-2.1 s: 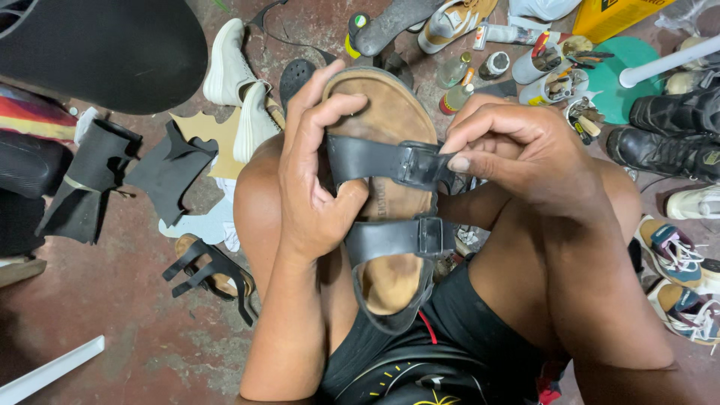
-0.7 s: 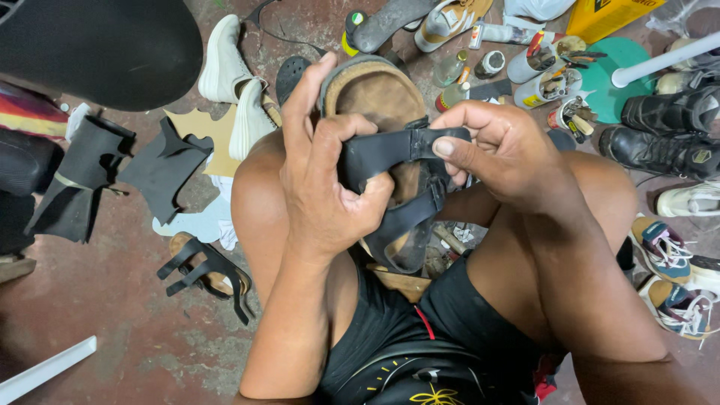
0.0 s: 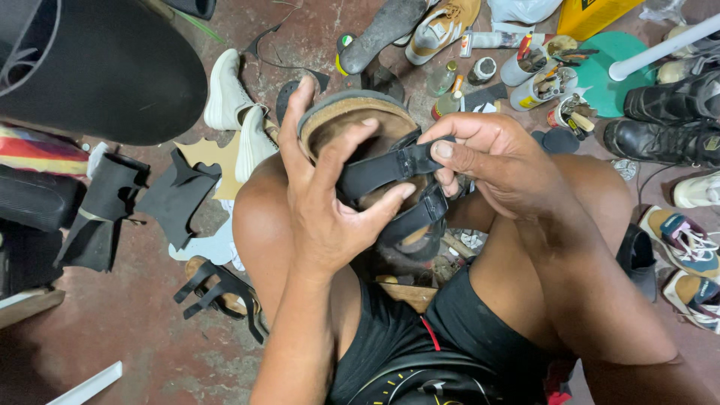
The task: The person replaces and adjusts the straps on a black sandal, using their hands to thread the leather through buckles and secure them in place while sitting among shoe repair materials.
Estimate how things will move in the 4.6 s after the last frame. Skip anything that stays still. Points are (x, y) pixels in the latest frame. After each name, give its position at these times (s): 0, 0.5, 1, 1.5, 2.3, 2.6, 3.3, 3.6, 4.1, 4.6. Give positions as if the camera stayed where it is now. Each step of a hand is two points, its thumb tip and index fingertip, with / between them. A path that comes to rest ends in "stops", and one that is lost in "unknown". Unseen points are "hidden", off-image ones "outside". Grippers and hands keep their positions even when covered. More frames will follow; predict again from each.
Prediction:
black buckle sandal with tan footbed: (382, 174) (344, 235) (318, 252) (323, 250) (325, 258) (318, 262) (315, 263) (318, 261) stops
left hand: (401, 185)/(367, 129) (371, 233)/(305, 180) (329, 241)/(290, 216) (327, 235)/(295, 214) (304, 238)/(292, 229) (285, 242)/(287, 240) (288, 245)/(279, 236) (295, 244)/(287, 235) (299, 244)/(291, 231) (298, 241)/(288, 227)
right hand: (443, 151)/(422, 151) (400, 177)/(381, 182) (334, 197)/(327, 207) (334, 189)/(329, 198) (332, 209)/(319, 213) (316, 229)/(309, 221) (308, 231)/(306, 222) (318, 228)/(310, 218) (314, 225)/(310, 216) (318, 224)/(315, 211)

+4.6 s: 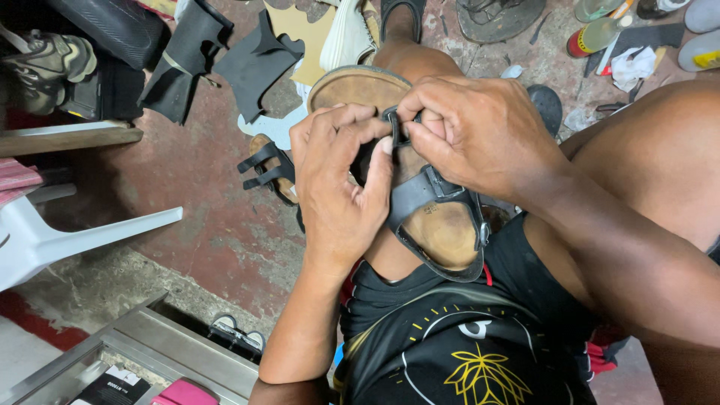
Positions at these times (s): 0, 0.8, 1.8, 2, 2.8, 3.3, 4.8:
left hand: (386, 144)/(382, 123) (399, 149)/(366, 107) (410, 163)/(379, 108) (405, 162)/(373, 110) (382, 167)/(358, 123) (390, 173)/(366, 107) (393, 170)/(374, 106)
right hand: (412, 132)/(414, 115) (425, 119)/(432, 99) (440, 130)/(432, 126) (442, 135)/(430, 128) (423, 152)/(426, 97) (440, 125)/(426, 107) (427, 156)/(400, 108)

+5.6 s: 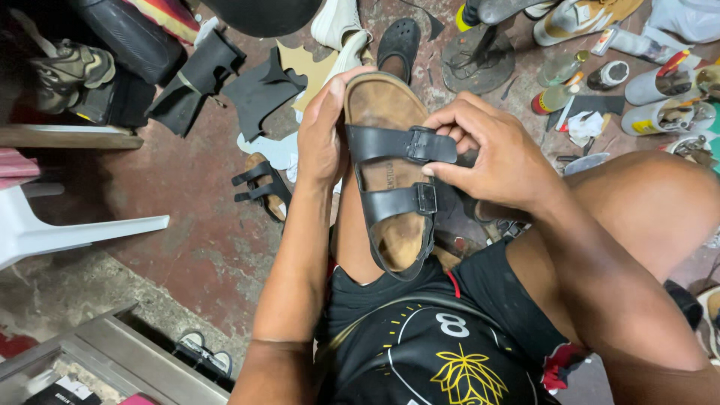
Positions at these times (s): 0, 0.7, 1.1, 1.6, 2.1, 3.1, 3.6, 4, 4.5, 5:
black buckle sandal with tan footbed: (390, 172) (390, 154) (385, 146) (381, 143) (376, 154) (380, 157) (384, 157) (384, 153) (448, 57) outside
left hand: (330, 83)/(368, 73) (376, 33)/(409, 30) (378, 38)/(398, 19) (373, 119)/(378, 48) (373, 145)/(383, 91) (396, 158)/(400, 111) (391, 152)/(398, 115) (369, 133)/(372, 78) (388, 51)/outside (388, 34)/(411, 36)
right hand: (430, 172)/(430, 132) (447, 160)/(446, 128) (448, 154)/(446, 132) (436, 150)/(433, 141) (423, 139)/(413, 132) (420, 142)/(424, 130) (409, 144)/(428, 128) (427, 181)/(434, 130) (511, 147)/(489, 75) outside

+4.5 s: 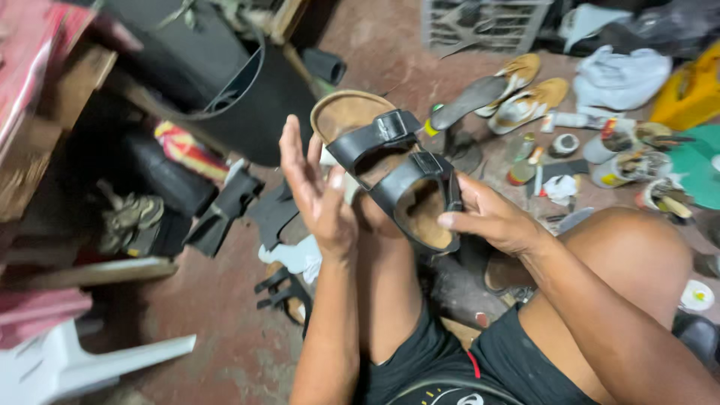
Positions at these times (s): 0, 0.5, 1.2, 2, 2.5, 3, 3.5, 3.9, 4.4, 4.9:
black buckle sandal with tan footbed: (388, 169) (659, 58) outside outside outside outside outside (695, 103) (511, 139) (375, 128)
left hand: (340, 176)/(292, 127) (355, 155)/(375, 152) (347, 186)/(370, 183) (349, 197)/(372, 194) (362, 212)/(382, 213) (365, 224)/(382, 226) (360, 230)/(367, 235) (389, 196)/(386, 185) (431, 163)/(404, 129) (354, 164)/(384, 146)
right hand: (446, 221)/(423, 174) (558, 131)/(540, 81) (664, 63)/(626, 38) outside (603, 35)/outside (607, 51)/outside (526, 89)/(577, 3) (523, 89)/(492, 81) (487, 118)/(454, 115) (475, 137)/(407, 146)

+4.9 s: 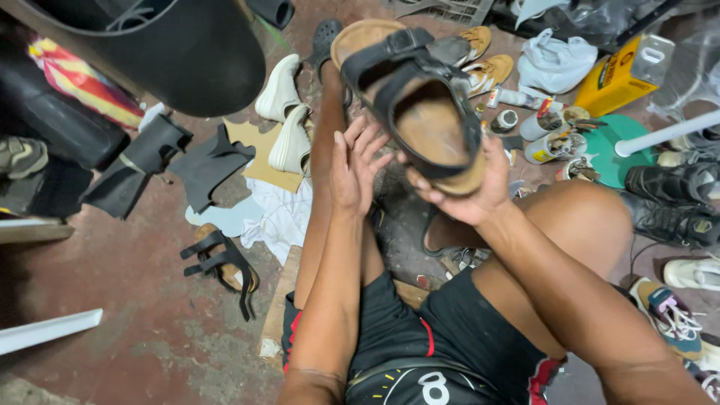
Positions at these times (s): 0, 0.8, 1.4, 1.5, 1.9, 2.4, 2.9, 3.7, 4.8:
black buckle sandal with tan footbed: (411, 104) (395, 140) (411, 139) (417, 141) (391, 177) (402, 221) stops
left hand: (334, 136)/(365, 117) (331, 137)/(340, 119) (337, 135)/(352, 116) (340, 135)/(359, 117) (362, 144)/(372, 139) (392, 158)/(375, 140) (342, 177)/(315, 161) (346, 194)/(301, 167) (247, 232)/(250, 233)
right hand: (489, 120)/(407, 122) (480, 121)/(421, 143) (485, 142)/(457, 143) (480, 158)/(471, 148) (553, 191)/(561, 138) (510, 177)/(521, 130) (496, 173)/(510, 121) (460, 155)/(465, 107) (434, 170)/(420, 133)

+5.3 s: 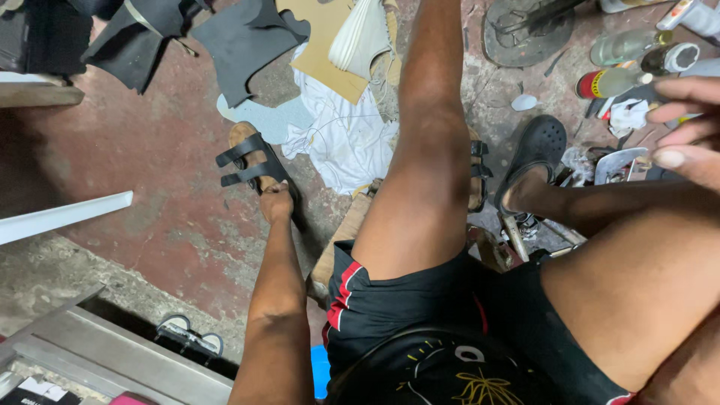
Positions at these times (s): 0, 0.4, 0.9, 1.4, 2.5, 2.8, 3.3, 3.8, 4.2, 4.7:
black buckle sandal with tan footbed: (257, 164) (271, 171) (305, 128) (446, 149) (407, 206) (396, 213) (400, 224) (404, 233) (396, 228) (406, 228)
left hand: (286, 174)/(281, 182) (269, 165)/(273, 174) (316, 184)/(312, 196) (450, 258)/(444, 242) (372, 204)/(362, 153) (353, 195)/(370, 150) (359, 190)/(380, 159) (367, 197)/(391, 167) (397, 231)/(396, 182) (405, 232)/(400, 187)

